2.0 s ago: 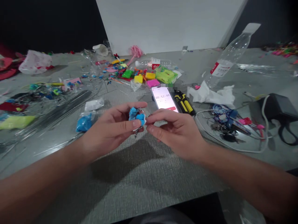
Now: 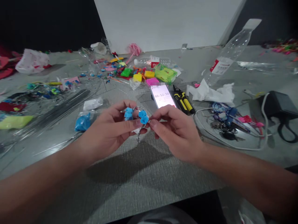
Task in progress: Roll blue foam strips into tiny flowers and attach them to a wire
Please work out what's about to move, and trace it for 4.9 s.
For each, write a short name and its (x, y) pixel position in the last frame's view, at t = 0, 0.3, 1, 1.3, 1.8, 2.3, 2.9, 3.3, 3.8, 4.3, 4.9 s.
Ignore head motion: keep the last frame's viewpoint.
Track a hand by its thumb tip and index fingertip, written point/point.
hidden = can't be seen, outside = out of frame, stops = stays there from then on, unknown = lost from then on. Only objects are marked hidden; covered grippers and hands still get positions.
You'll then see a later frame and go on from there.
left hand: (141, 121)/(137, 107) (143, 119)/(137, 109) (146, 121)/(143, 114) (144, 119)/(144, 112) (143, 118)/(140, 115) (142, 117)/(141, 116) (144, 115)/(141, 107) (145, 119)/(143, 110) (146, 119)/(144, 105) (143, 115)/(139, 106) (145, 124)/(145, 111)
right hand: (152, 124)/(152, 123) (152, 123)/(148, 118) (149, 121)/(152, 117) (149, 122)/(152, 118) (146, 127)/(148, 116) (144, 132)/(142, 119) (148, 114)/(149, 121) (146, 116)/(148, 123) (146, 117)/(149, 124) (149, 117)/(145, 120) (152, 125)/(148, 119)

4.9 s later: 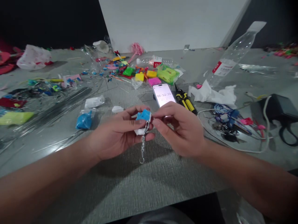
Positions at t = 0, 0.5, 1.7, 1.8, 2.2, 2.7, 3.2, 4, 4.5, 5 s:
wire keychain ring with blue and white flowers: (144, 120) (145, 127) (144, 132) (146, 132) (149, 124) (148, 124) (150, 127) (150, 130) (149, 121) (147, 118)
left hand: (148, 123)/(149, 110) (150, 129)/(151, 114) (147, 133)/(158, 111) (145, 129)/(157, 110) (146, 126)/(157, 113) (151, 125)/(158, 115) (153, 131)/(161, 121) (153, 130)/(155, 118) (150, 119)/(149, 112) (148, 118)/(149, 114)
right hand: (156, 124)/(152, 118) (156, 134)/(155, 130) (158, 145)/(154, 135) (160, 145)/(156, 135) (157, 122)/(155, 114) (153, 128)/(150, 120) (155, 130)/(149, 123) (155, 129)/(153, 129) (150, 131)/(151, 122) (149, 132)/(147, 125)

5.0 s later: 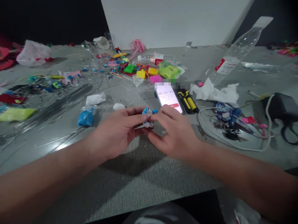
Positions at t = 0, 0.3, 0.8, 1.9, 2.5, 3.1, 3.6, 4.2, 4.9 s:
wire keychain ring with blue and white flowers: (149, 116) (150, 114) (152, 112) (153, 112) (150, 109) (155, 111) (140, 108) (135, 106) (133, 105)
left hand: (150, 115)/(151, 112) (150, 116)/(151, 110) (149, 120)/(150, 105) (145, 113)/(149, 105) (142, 111)/(144, 104) (146, 119)/(149, 108) (146, 119)/(142, 101) (144, 117)/(137, 96) (145, 114)/(137, 96)
right hand: (151, 130)/(149, 122) (150, 127)/(149, 124) (153, 123)/(152, 113) (162, 110)/(161, 111) (150, 116)/(165, 115) (154, 113)/(165, 124) (161, 103)/(166, 120) (150, 128)/(153, 131) (151, 124)/(153, 127)

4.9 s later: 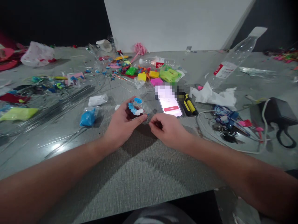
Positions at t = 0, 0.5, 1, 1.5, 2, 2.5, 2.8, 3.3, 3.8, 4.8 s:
wire keychain ring with blue and white flowers: (136, 107) (132, 107) (136, 124) (124, 127) (125, 134) stops
lump of white foam clay: (117, 107) (117, 107) (117, 107) (117, 107) (121, 109) (131, 113) (129, 119) (129, 123) (138, 116) (133, 128)
left hand: (147, 115)/(138, 98) (143, 114)/(131, 94) (139, 136)/(139, 114) (130, 132)/(127, 118) (125, 110)/(124, 102) (136, 116)/(138, 112) (130, 114)/(136, 110) (134, 125)/(137, 112) (133, 125)/(132, 119) (137, 125)/(139, 124)
right hand: (152, 125)/(153, 129) (153, 119)/(152, 120) (149, 117)/(147, 118) (180, 89)/(178, 91) (199, 80)/(203, 76) (131, 116)/(133, 110) (137, 122)/(128, 116) (135, 126)/(129, 123) (146, 109)/(145, 109) (140, 127)/(131, 129)

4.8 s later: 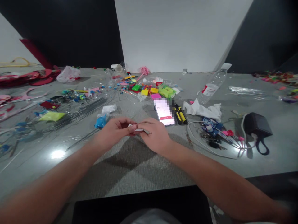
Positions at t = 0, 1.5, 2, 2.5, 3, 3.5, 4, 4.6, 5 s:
lump of white foam clay: (135, 128) (142, 122) (137, 124) (139, 124) (139, 123) (136, 123) (138, 125) (133, 124) (134, 123)
left hand: (138, 126)/(139, 126) (136, 124)/(141, 125) (139, 128)/(139, 123) (136, 125)/(138, 124) (138, 130)/(138, 130) (133, 123)/(131, 119) (134, 123)/(137, 125) (134, 128)/(133, 116) (135, 127)/(136, 123)
right hand: (140, 129)/(133, 129) (146, 113)/(147, 113) (137, 127)/(136, 123) (134, 129)/(135, 119) (141, 119)/(145, 117) (138, 124)/(138, 118) (141, 121)/(143, 115) (137, 128)/(133, 118) (135, 133)/(133, 121)

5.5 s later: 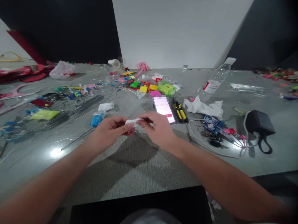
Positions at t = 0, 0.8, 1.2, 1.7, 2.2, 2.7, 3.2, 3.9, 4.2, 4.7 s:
lump of white foam clay: (133, 122) (131, 127) (133, 126) (137, 120) (135, 121) (137, 121) (133, 129) (134, 128) (132, 128) (133, 126)
left hand: (134, 125)/(134, 128) (128, 116)/(129, 122) (136, 128)/(138, 124) (134, 126)/(136, 127) (133, 124)/(135, 121) (134, 124)/(139, 126) (134, 130)/(136, 131) (135, 131)/(140, 127) (133, 126)/(136, 121) (135, 132)/(138, 125)
right hand: (138, 121)/(137, 121) (131, 132)/(132, 125) (131, 135)/(131, 122) (143, 115)/(144, 111) (141, 121)/(138, 118) (144, 117)/(145, 107) (134, 129)/(132, 127) (131, 135)/(130, 126) (132, 129)/(133, 126) (133, 128)/(135, 125)

